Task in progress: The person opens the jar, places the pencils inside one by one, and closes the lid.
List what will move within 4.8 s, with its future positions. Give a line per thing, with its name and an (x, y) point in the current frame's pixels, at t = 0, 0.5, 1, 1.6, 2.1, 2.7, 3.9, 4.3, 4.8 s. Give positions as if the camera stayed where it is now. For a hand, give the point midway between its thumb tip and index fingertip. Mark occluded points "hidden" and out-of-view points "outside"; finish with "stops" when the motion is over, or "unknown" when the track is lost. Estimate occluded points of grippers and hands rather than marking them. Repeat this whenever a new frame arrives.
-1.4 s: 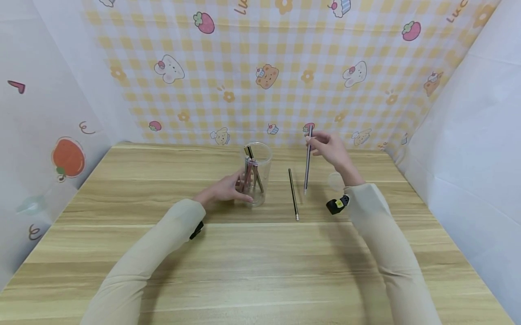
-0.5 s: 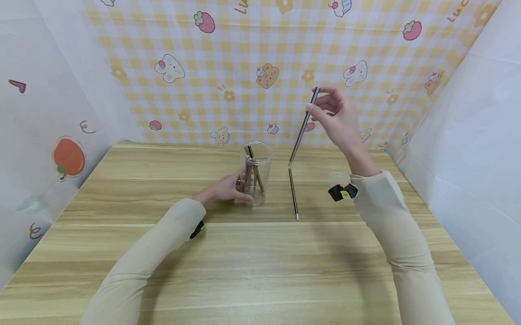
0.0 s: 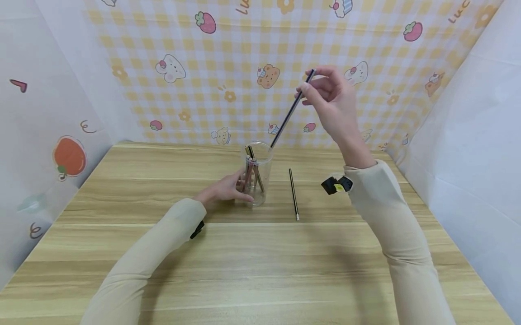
dark purple striped pencil: (291, 111) (274, 136) (268, 153) (261, 169) (260, 174) (259, 172) hidden hidden hidden
right hand: (303, 80) (276, 103) (265, 122) (256, 138) (254, 148) (259, 139) (290, 174) (288, 182) (290, 180)

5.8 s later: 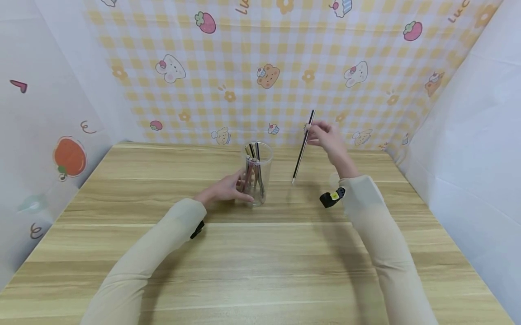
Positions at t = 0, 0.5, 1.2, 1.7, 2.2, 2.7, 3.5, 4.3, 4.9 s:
black and yellow striped pencil: (303, 147) (305, 117) (277, 129) (267, 152) (263, 164) (262, 170) (260, 173) (259, 173) hidden
right hand: (305, 125) (315, 95) (280, 110) (269, 128) (263, 138) (262, 141) (258, 146) (263, 140) (288, 124)

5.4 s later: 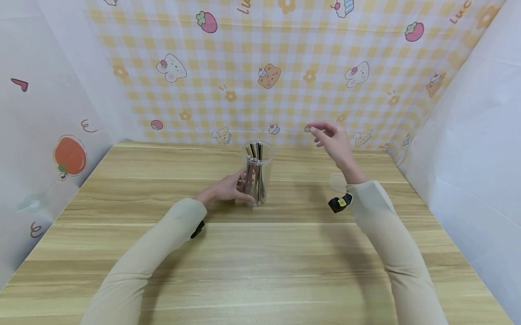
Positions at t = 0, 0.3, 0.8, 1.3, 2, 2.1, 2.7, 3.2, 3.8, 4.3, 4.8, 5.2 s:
clear round plastic lid: (340, 182) (340, 182) (340, 182) (340, 182) (341, 182) (340, 182) (339, 180) (338, 171) (321, 165) (315, 164) (305, 162) (296, 155)
right hand: (308, 126) (319, 133) (338, 150) (342, 164) (341, 179) (341, 181) (341, 177) (339, 168) (319, 163) (315, 161) (304, 157) (296, 150)

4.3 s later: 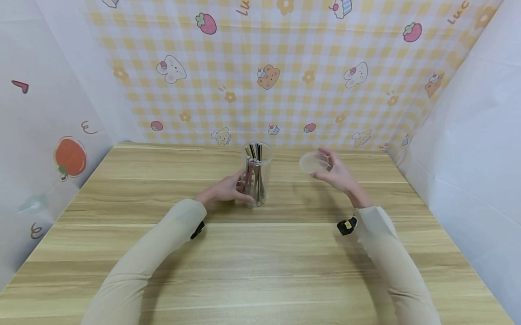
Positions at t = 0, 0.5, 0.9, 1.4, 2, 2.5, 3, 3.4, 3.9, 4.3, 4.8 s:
clear round plastic lid: (313, 163) (303, 161) (294, 155) (291, 148) (284, 142) (266, 143) (258, 149) stops
right hand: (314, 161) (303, 157) (295, 150) (292, 146) (282, 136) (257, 142) (247, 149) (245, 152) (242, 153) (240, 150) (246, 150)

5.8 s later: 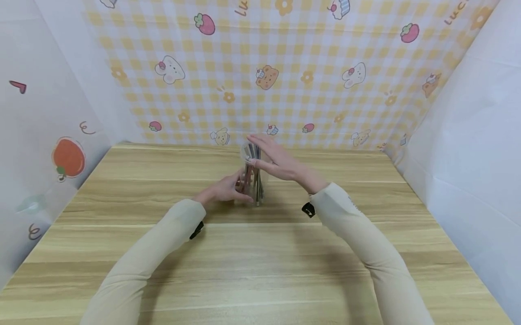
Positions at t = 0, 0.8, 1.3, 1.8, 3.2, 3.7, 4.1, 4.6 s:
right hand: (245, 147) (248, 143) (249, 149) (240, 152) (237, 150) (236, 155) (236, 153) (235, 150)

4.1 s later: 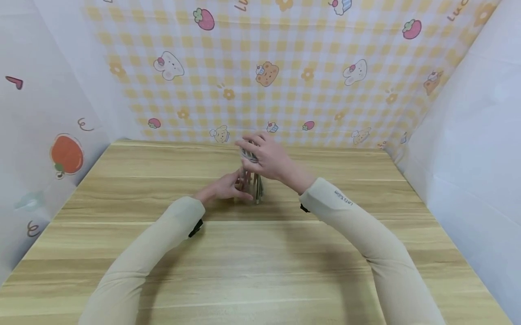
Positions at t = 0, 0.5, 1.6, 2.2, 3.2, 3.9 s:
right hand: (235, 151) (235, 147) (236, 150) (238, 154) (255, 140) (245, 148)

